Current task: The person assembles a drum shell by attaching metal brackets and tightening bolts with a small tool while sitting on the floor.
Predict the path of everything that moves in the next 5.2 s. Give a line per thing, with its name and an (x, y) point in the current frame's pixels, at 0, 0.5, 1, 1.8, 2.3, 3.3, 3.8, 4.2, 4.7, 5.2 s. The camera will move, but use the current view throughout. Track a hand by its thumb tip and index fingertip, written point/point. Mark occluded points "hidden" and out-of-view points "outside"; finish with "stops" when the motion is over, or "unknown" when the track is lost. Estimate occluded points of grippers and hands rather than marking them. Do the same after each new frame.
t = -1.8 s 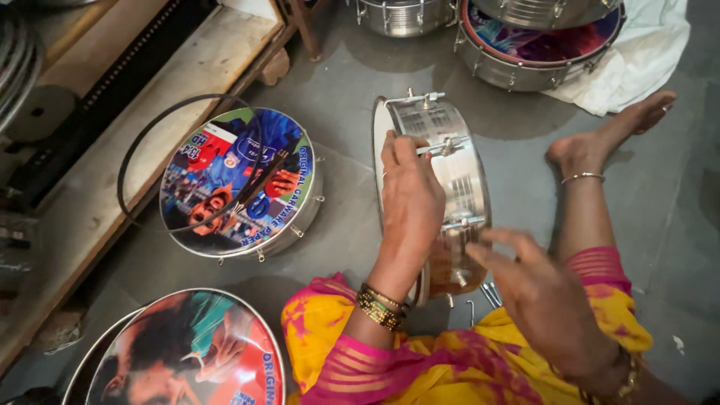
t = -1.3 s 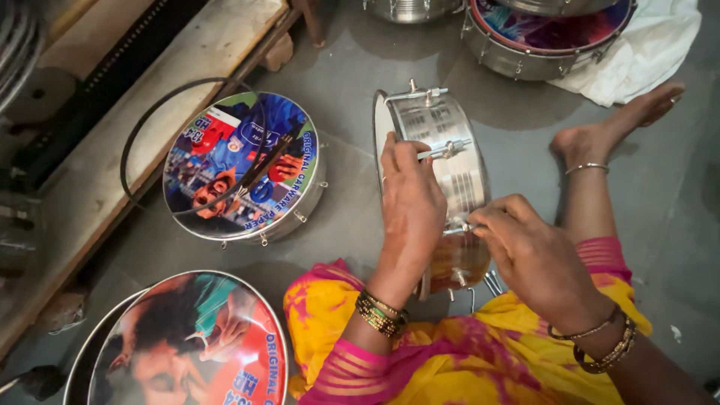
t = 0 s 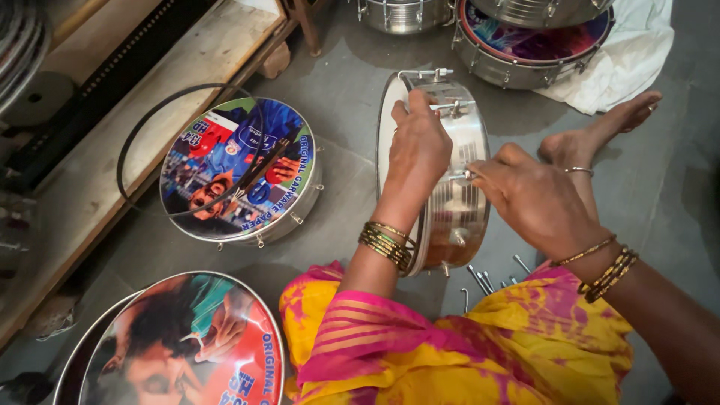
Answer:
metal hook bolt: (456, 175) (455, 167) (453, 163) (452, 162) (448, 165) (447, 166) (441, 168) (441, 172) (452, 175) (451, 176)
left hand: (435, 112)/(426, 102) (434, 107)/(427, 97) (424, 108)/(417, 91) (423, 111)/(413, 94) (419, 113)/(410, 96) (415, 114)/(408, 98) (407, 117)/(399, 101) (408, 117)/(400, 101) (420, 118)/(415, 103) (420, 120)/(415, 105)
right hand: (476, 188)/(471, 169) (474, 175)/(476, 163) (472, 167)/(475, 152) (478, 194)/(475, 152) (470, 171)/(466, 154) (487, 194)/(480, 155) (488, 201)/(479, 158) (479, 208)/(468, 164) (474, 184)/(482, 167) (476, 181)/(473, 160)

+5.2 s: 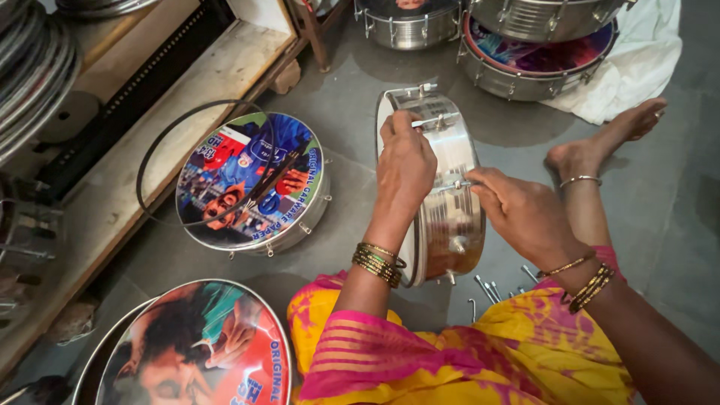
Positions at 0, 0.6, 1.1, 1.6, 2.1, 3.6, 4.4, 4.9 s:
right hand: (473, 191)/(470, 170) (477, 196)/(481, 171) (475, 196)/(479, 175) (473, 196)/(478, 178) (475, 196)/(476, 176) (484, 197)/(491, 167) (501, 254)/(503, 247) (484, 235)/(483, 216)

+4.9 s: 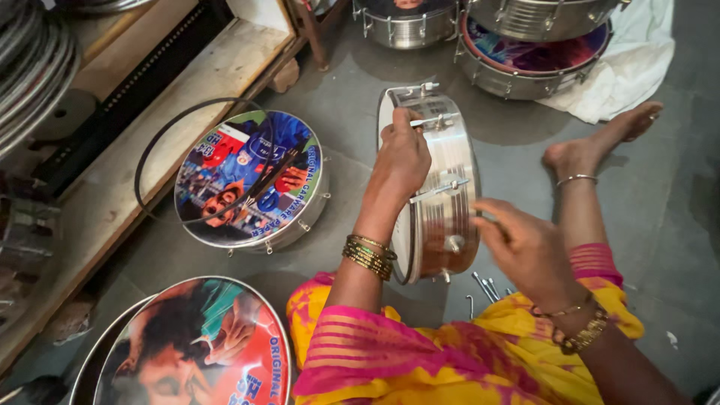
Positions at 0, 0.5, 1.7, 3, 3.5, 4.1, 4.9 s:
steel drum shell with white head: (431, 183) (434, 190) (418, 216) (413, 216) (410, 211) (407, 212) (414, 220)
small metal wrench: hidden hidden hidden (489, 222) (445, 180) (447, 173) (456, 158)
metal hook bolt: (439, 190) (430, 230) hidden hidden hidden hidden hidden
metal hook bolt: (430, 120) (430, 120) (406, 207) (399, 209) (390, 206) (393, 209) (398, 212)
left hand: (420, 130)/(414, 116) (432, 144)/(423, 128) (410, 212)/(404, 201) (402, 219)/(380, 209) stops
right hand: (483, 230)/(482, 210) (425, 261)/(406, 246) (434, 214)/(423, 189) (476, 156)/(466, 143) (467, 82)/(458, 83) (438, 99)/(432, 105) (445, 153)/(454, 105)

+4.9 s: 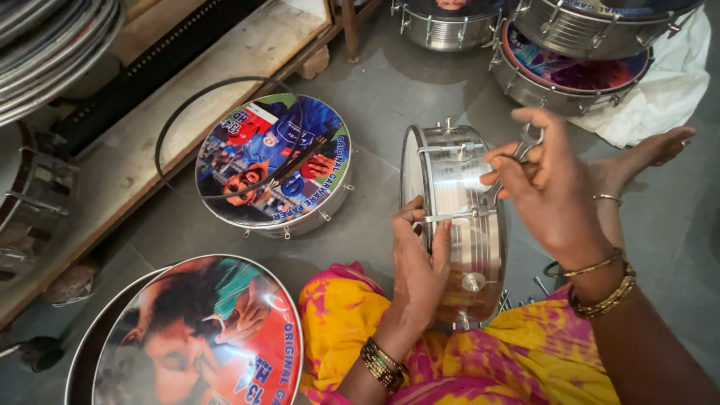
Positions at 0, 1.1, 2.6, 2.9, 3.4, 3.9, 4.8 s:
steel drum shell with white head: (454, 224) (486, 256) (504, 234) (481, 228) (461, 224) stops
small metal wrench: (512, 166) (490, 182) (534, 188) (512, 185) (545, 207) (506, 165) (508, 169)
metal hook bolt: (454, 215) (469, 227) (488, 221) (466, 218) (458, 213) stops
left hand: (445, 223)/(421, 213) outside (434, 361)/(430, 359) (423, 237)/(419, 215) (443, 224)/(416, 208) (448, 229)/(423, 213) (446, 228)/(422, 214)
right hand: (502, 160)/(518, 113) (492, 187)/(506, 149) (517, 196)/(532, 153) (506, 185)/(512, 156) (540, 212)/(546, 196) (501, 153)/(498, 122) (510, 156)/(510, 122)

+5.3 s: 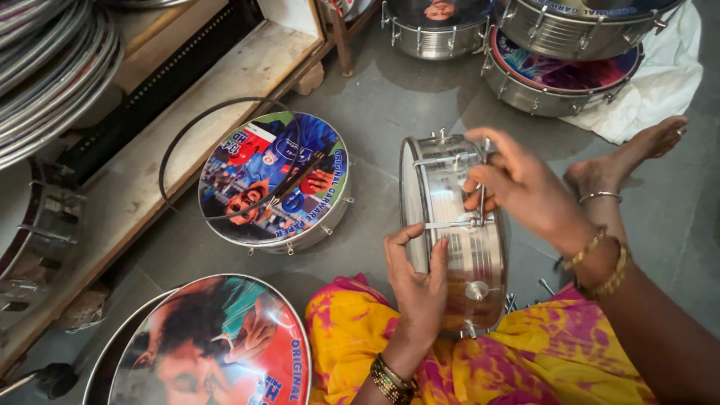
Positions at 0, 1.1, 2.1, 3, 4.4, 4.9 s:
small metal wrench: (484, 180) (504, 229) hidden (511, 214) (483, 161) (490, 174)
left hand: (441, 241)/(418, 227) (442, 240)/(420, 227) (434, 240)/(416, 226) (441, 239)/(429, 216) (434, 190)/(414, 158) (436, 197)/(405, 166)
right hand: (475, 173)/(467, 141) (490, 239)/(490, 201) (498, 278)/(480, 214) (525, 219)/(512, 202) (463, 162)/(459, 146) (490, 181)/(476, 158)

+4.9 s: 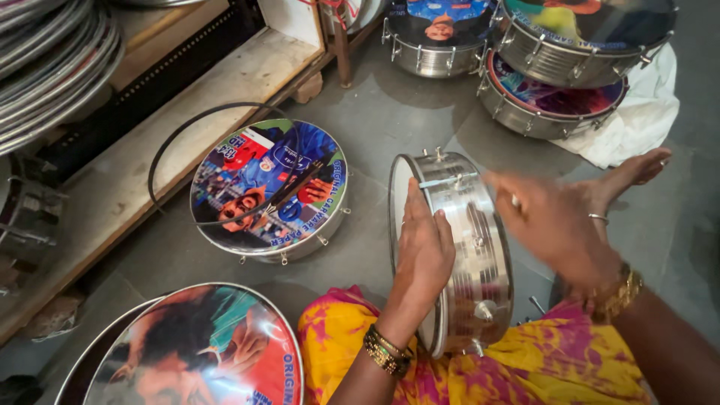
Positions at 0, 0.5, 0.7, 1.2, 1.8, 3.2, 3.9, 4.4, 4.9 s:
steel drum shell with white head: (453, 253) (460, 261) (474, 272) (484, 274) (493, 276) (491, 278) (482, 268) (486, 274) (485, 274)
small metal wrench: (494, 192) (501, 206) (505, 211) (520, 218) hidden (525, 220) hidden hidden hidden
left hand: (442, 213)/(411, 182) (448, 230)/(420, 194) (467, 244)/(437, 204) (471, 249)/(445, 210) (476, 247)/(451, 209) (481, 251)/(454, 215) (467, 246)/(442, 212) (472, 250)/(448, 214) (470, 252)/(444, 214)
right hand: (495, 199)/(480, 177) (509, 214)/(495, 189) (496, 206)/(485, 191) (508, 225)/(503, 193) (527, 240)/(519, 206) (518, 226)/(524, 199) (536, 258)/(521, 213) (535, 222)/(527, 192) (513, 251)/(509, 212)

